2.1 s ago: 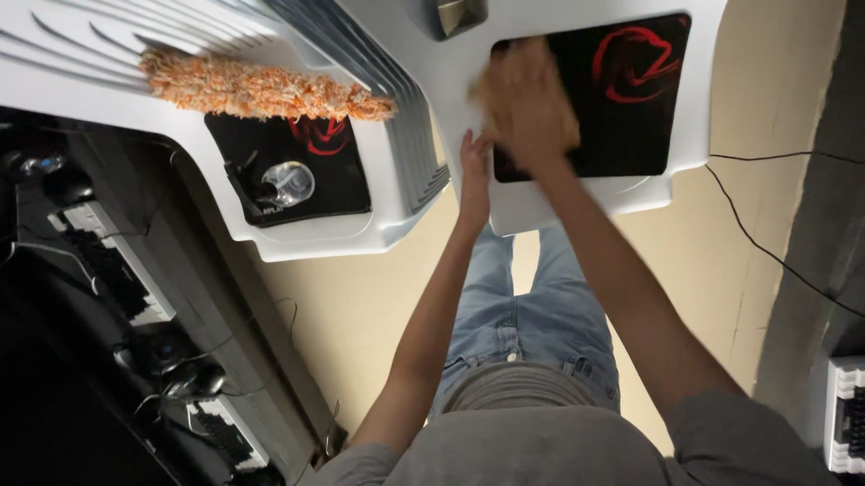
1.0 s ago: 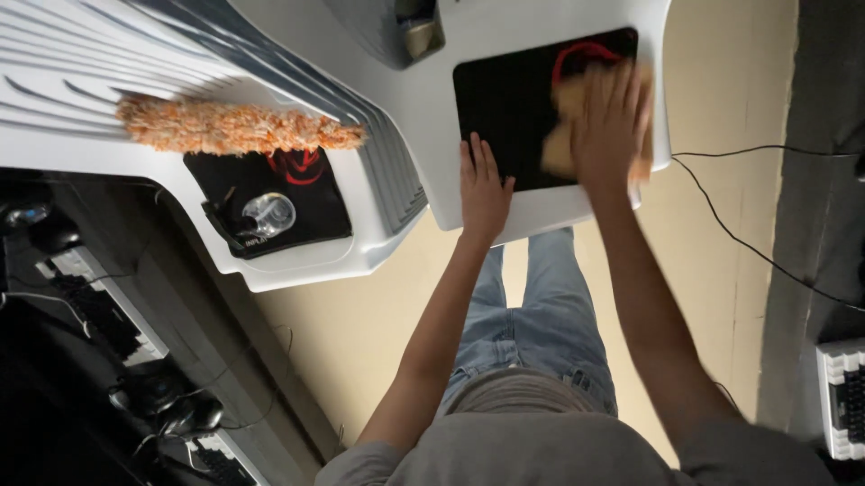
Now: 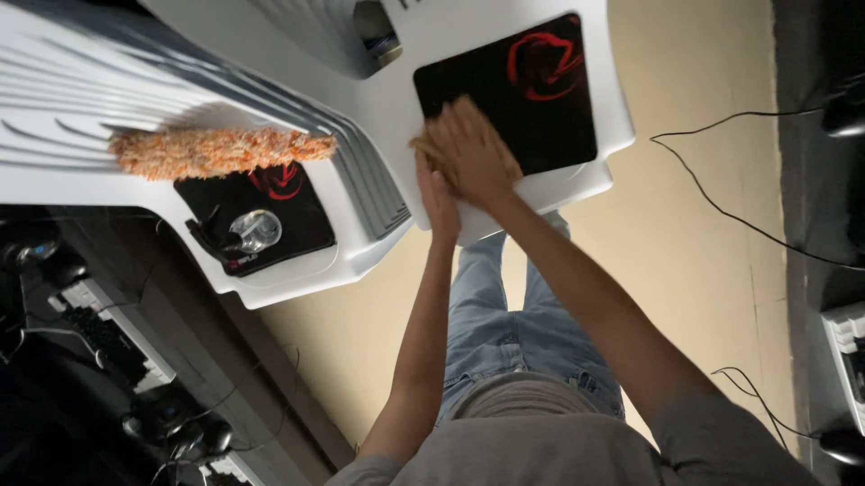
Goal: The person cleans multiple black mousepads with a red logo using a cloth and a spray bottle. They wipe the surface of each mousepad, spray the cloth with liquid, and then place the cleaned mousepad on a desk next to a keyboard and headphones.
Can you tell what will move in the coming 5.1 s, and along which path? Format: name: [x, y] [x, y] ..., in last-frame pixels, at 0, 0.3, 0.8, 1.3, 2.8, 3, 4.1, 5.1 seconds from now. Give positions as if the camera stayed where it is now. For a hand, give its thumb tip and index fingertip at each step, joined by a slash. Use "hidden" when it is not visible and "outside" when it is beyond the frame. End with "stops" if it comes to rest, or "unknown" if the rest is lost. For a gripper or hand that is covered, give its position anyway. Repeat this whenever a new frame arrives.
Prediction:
tan cleaning cloth: [466, 151] [567, 136] [577, 98] hidden [669, 114] [555, 139] [344, 268] [490, 185]
black mousepad with red logo: [511, 101] [511, 101] [526, 128] [610, 161] outside stops
orange fluffy duster: [220, 151] [220, 151] [220, 151] [220, 151] [220, 151] [220, 151] [241, 112] [502, 107]
left hand: [437, 172]/[419, 149] [467, 168]/[440, 145] [476, 162]/[455, 162] [629, 178]/[607, 175] [625, 101]/[644, 94] [531, 151]/[528, 131] [330, 275]/[330, 259] [470, 176]/[473, 156]
right hand: [440, 154]/[436, 114] [538, 141]/[543, 100] [553, 105]/[562, 48] [612, 183]/[606, 180] [709, 71]/[661, 79] [575, 126]/[550, 126] [342, 121]/[308, 93] [613, 170]/[609, 164]

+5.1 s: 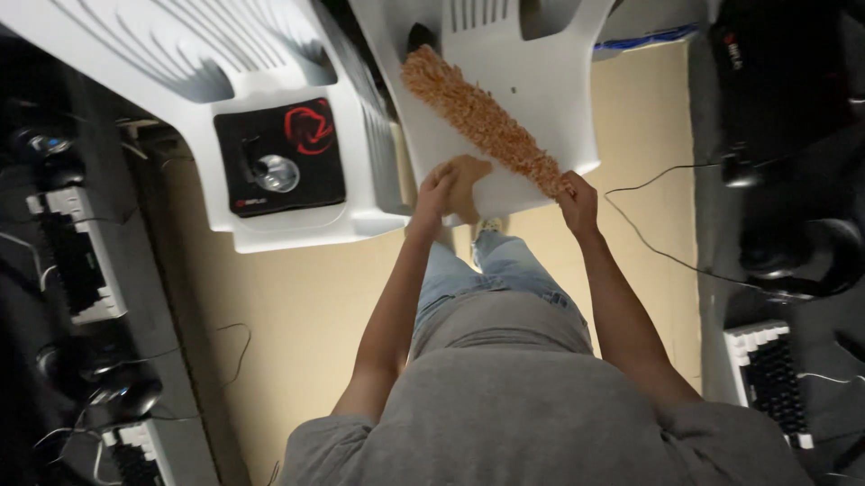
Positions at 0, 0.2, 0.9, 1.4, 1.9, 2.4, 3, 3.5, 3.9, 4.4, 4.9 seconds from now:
tan cleaning cloth: [466, 186] [496, 176] [477, 175] [414, 206] [372, 219] [378, 191] [362, 181] [407, 180] [416, 161] [434, 139] [464, 123]
orange fluffy duster: [484, 121] [500, 110] [676, 74] stops
clear spray bottle with black trigger: [269, 171] [269, 171] [269, 171] [269, 171] [431, 173] [451, 196] [462, 200] [476, 187] [485, 195] [519, 178] [559, 164]
left hand: [451, 175]/[455, 163] [478, 160]/[482, 152] [461, 175]/[457, 160] [391, 209]/[396, 199] [344, 230]/[354, 213] [354, 199]/[364, 183] [333, 189]/[337, 169] [385, 181]/[390, 163] [400, 174]/[414, 157] [438, 149]/[402, 109] [461, 134]/[434, 77]
right hand: [561, 190]/[558, 186] [568, 170]/[570, 155] [492, 175]/[470, 120] [411, 168]/[402, 117] [418, 177]/[402, 161] [441, 203]/[423, 194] [442, 202]/[437, 198] [465, 180]/[428, 142] [470, 194]/[441, 177] [495, 175]/[475, 157] [524, 148]/[517, 137]

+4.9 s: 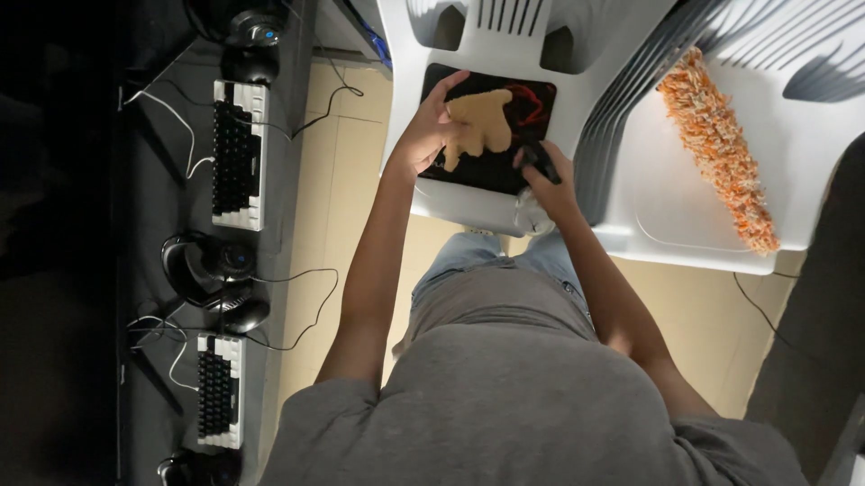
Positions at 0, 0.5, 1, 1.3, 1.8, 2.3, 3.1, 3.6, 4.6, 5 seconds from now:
tan cleaning cloth: [478, 124] [498, 98] [513, 116] [516, 121] [516, 124] [483, 136] [440, 147] [433, 152] [385, 153] [384, 103]
clear spray bottle with black trigger: [535, 186] [540, 164] [598, 104] [593, 101] [576, 120] stops
left hand: [471, 133]/[467, 73] [489, 91]/[498, 58] [502, 109]/[511, 88] [508, 114]/[518, 91] [506, 118]/[517, 97] [472, 123]/[483, 101] [383, 138]/[376, 119] [370, 155]/[352, 116] [317, 142]/[326, 123] [325, 141]/[339, 122]
right hand: [527, 169]/[523, 157] [516, 177]/[516, 167] [558, 135]/[609, 102] [557, 143]/[613, 102] [556, 151]/[595, 120] [488, 155]/[507, 110] [458, 130]/[470, 105] [406, 158]/[426, 122] [359, 164]/[363, 125] [358, 116]/[371, 81]

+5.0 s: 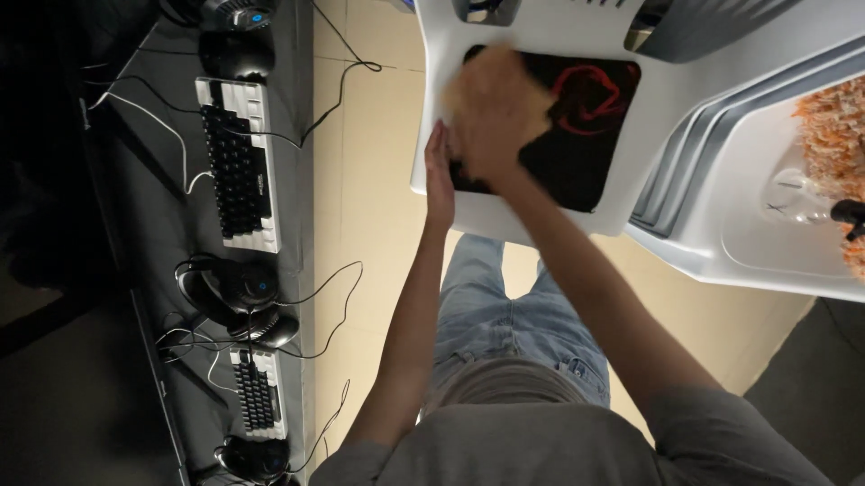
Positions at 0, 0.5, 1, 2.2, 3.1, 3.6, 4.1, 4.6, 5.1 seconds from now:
tan cleaning cloth: [496, 100] [604, 86] [574, 164] [504, 206] [423, 155] [411, 191] [449, 215] [453, 203] [453, 203]
black mousepad with red logo: [551, 130] [551, 130] [551, 130] [452, 194] [351, 190] [195, 218] stops
black mousepad with red logo: hidden hidden hidden [542, 133] [542, 133] [542, 133] [542, 133] [462, 190] [459, 179]
left hand: [429, 162]/[437, 125] [474, 156]/[459, 123] [471, 149]/[466, 141] [440, 217]/[435, 216] [347, 266]/[341, 265] [388, 245]/[383, 236] [397, 232]/[368, 203] [380, 222]/[369, 212] [387, 211]/[375, 204]
right hand: [461, 118]/[480, 72] [566, 92]/[586, 50] [540, 179]/[549, 143] [501, 180]/[487, 175] [408, 132]/[407, 118] [419, 185]/[401, 173] [439, 255]/[427, 219] [497, 207]/[533, 185] [505, 183]/[525, 174]

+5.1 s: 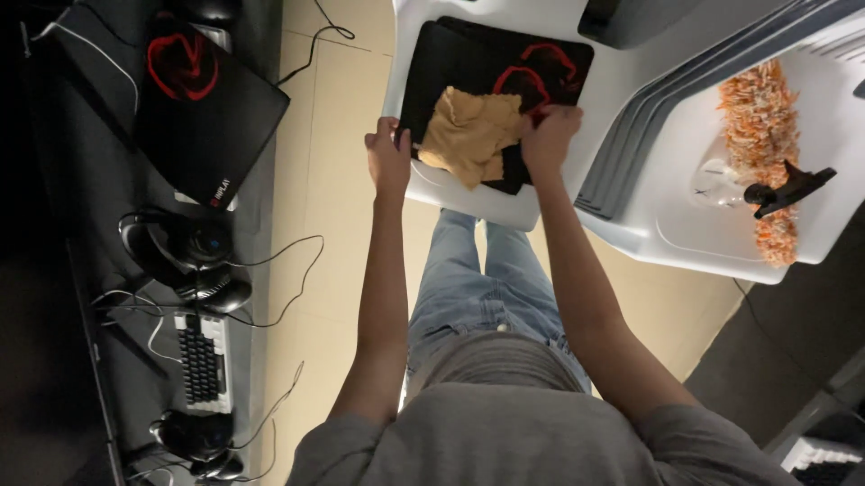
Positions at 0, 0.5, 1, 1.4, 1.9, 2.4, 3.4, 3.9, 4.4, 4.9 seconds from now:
tan cleaning cloth: [470, 134] [470, 134] [470, 134] [462, 143] [457, 112] [472, 72] [499, 121] [491, 126] [498, 51] [469, 144]
left hand: [407, 132]/[396, 123] [407, 127]/[397, 120] [411, 139]/[404, 122] [413, 142]/[409, 132] [425, 152]/[420, 146] [418, 152]/[410, 139] [446, 169]/[399, 137] [447, 162]/[398, 136] [454, 168]/[403, 132] [424, 179]/[414, 150]
right hand: [526, 120]/[547, 112] [530, 101]/[547, 92] [544, 79]/[566, 42] [430, 160]/[423, 134] [429, 138]/[426, 101] [431, 77]/[452, 37] [476, 150]/[464, 110] [457, 164]/[462, 140] [460, 75]/[457, 39] [444, 182]/[433, 150]

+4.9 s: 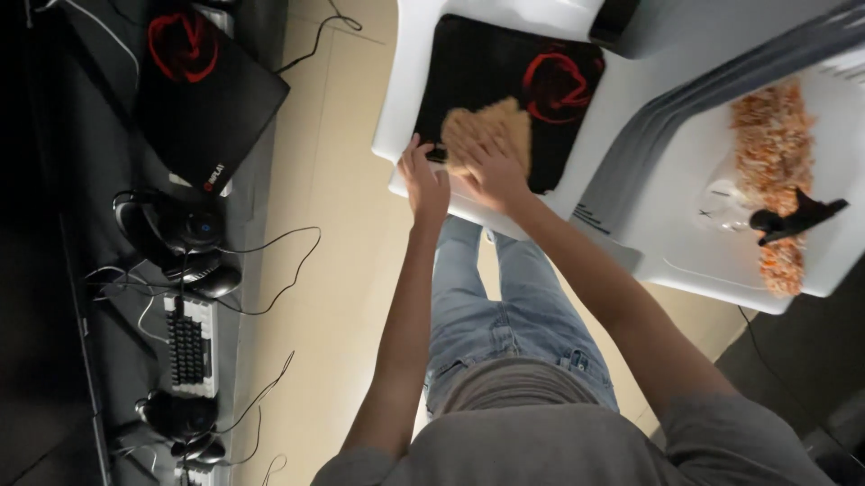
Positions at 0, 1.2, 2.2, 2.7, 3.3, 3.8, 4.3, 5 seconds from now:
tan cleaning cloth: [488, 138] [529, 234] [327, 193] [349, 155] [337, 68] [324, 95] [400, 90] [397, 111]
black mousepad with red logo: [508, 100] [450, 213] [11, 118] stops
left hand: [439, 175]/[429, 144] [454, 244]/[437, 211] [255, 217]/[250, 214] [326, 144]/[318, 127] [275, 142]/[281, 121] [284, 148]/[270, 116] [299, 148]/[279, 114] [284, 139]/[267, 111]
right hand: [460, 179]/[450, 145] [521, 212]/[494, 213] [322, 180]/[321, 160] [323, 177]/[324, 147] [303, 77]/[306, 42] [294, 118]/[295, 88] [357, 91]/[372, 60] [350, 118]/[372, 86]

